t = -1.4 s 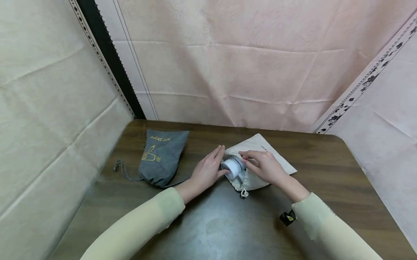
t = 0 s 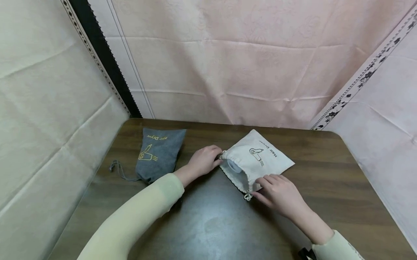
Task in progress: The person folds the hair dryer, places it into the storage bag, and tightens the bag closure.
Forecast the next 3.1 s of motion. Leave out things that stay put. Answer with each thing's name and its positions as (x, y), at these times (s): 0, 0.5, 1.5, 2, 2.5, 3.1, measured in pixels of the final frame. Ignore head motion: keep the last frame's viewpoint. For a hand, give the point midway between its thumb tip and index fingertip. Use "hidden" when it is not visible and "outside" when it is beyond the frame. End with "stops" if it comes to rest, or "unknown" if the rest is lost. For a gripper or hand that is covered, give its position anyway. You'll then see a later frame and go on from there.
left hand: (221, 158) (221, 159) (214, 160) (211, 152) (198, 153) (194, 167)
right hand: (253, 188) (248, 198) (261, 197) (284, 179) (316, 174) (331, 174)

